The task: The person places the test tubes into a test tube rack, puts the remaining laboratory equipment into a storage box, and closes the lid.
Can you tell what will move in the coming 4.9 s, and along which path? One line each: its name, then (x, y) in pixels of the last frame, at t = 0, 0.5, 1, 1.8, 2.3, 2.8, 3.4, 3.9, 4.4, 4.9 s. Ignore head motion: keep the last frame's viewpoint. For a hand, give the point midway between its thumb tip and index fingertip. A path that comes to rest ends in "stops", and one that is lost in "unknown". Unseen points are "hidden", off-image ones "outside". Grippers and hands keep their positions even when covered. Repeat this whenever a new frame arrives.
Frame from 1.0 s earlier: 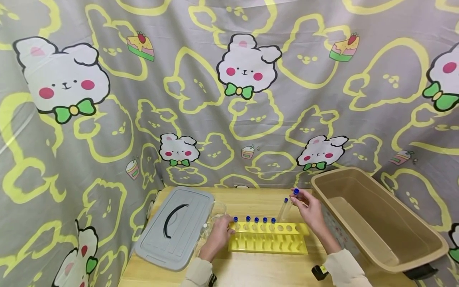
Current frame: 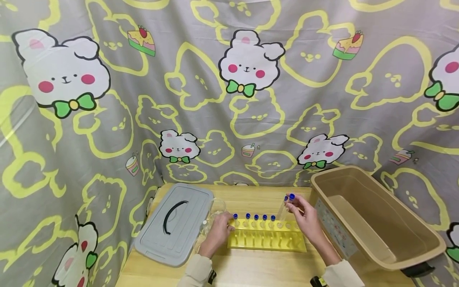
clear test tube with blue cap: (285, 210) (284, 215) (283, 219) (282, 224) stops
right hand: (289, 201) (287, 208) (285, 214) (283, 221) (281, 221) (281, 223) (285, 218) (291, 204) (291, 192) (289, 193)

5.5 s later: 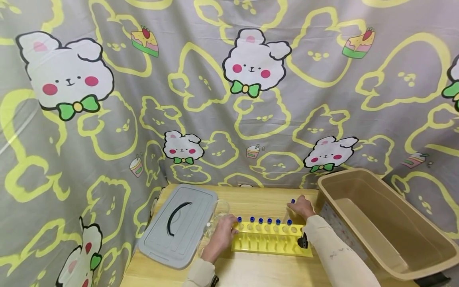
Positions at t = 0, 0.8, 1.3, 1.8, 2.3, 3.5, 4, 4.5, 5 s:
clear test tube with blue cap: (290, 210) (288, 216) (290, 216) (293, 205) (295, 199) (301, 204) (303, 211) (304, 217) (300, 223)
right hand: (297, 202) (294, 210) (296, 209) (298, 201) (298, 190) (302, 191) (307, 201) (308, 209) (304, 218)

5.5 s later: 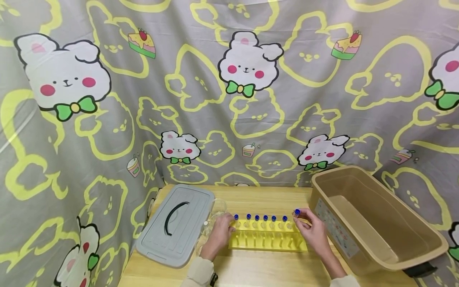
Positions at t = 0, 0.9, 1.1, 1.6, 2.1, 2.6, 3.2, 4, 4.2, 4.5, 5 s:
yellow test tube rack: (269, 235) (269, 235) (269, 235) (269, 235) (269, 235) (269, 235) (269, 235) (269, 234) (270, 233) (271, 231) (273, 227)
left hand: (236, 229) (236, 229) (236, 229) (236, 229) (236, 230) (236, 229) (236, 229) (237, 227) (237, 226) (238, 223) (240, 219)
right hand: (296, 218) (294, 222) (293, 222) (293, 222) (297, 225) (325, 227) (391, 234) (427, 259) (423, 261) (427, 257) (428, 257)

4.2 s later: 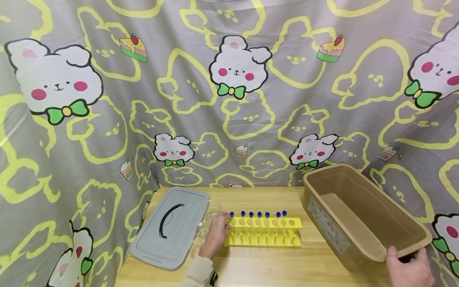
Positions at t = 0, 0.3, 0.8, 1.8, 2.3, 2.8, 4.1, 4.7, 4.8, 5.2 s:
yellow test tube rack: (263, 232) (264, 229) (266, 225) (266, 211) (261, 203) (260, 198) (258, 193) (256, 190) stops
brown plastic storage box: (359, 217) (360, 217) (359, 217) (359, 217) (358, 218) (356, 221) (327, 242) (311, 240) (308, 239) (297, 237)
left hand: (231, 225) (232, 223) (234, 219) (233, 205) (229, 200) (228, 194) (226, 191) (223, 191) (223, 191) (218, 197)
right hand: (409, 253) (412, 249) (413, 249) (414, 251) (415, 250) (414, 254) (398, 257) (375, 247) (372, 245) (358, 239)

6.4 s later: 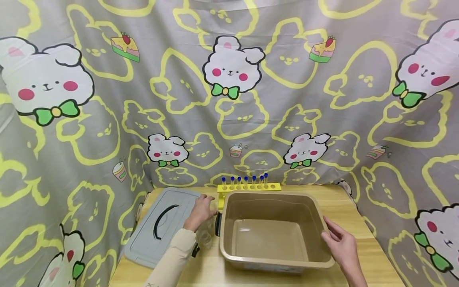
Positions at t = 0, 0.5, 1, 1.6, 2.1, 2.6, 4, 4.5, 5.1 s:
clear glass beaker: (212, 207) (212, 206) (211, 202) (206, 196) (206, 190) (213, 187) (250, 202) (263, 204) (274, 206)
left hand: (215, 206) (215, 208) (214, 205) (208, 194) (210, 185) (218, 182) (258, 198) (269, 201) (283, 206)
right hand: (326, 226) (320, 222) (318, 220) (315, 218) stops

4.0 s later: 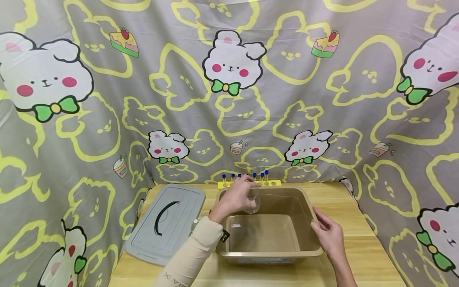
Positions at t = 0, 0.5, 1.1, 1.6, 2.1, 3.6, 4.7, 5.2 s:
clear glass beaker: (250, 200) (263, 202) (274, 204) (282, 209) (285, 214) stops
left hand: (257, 196) (269, 199) (283, 204) (289, 208) (291, 216) (289, 216) (241, 186) (217, 190)

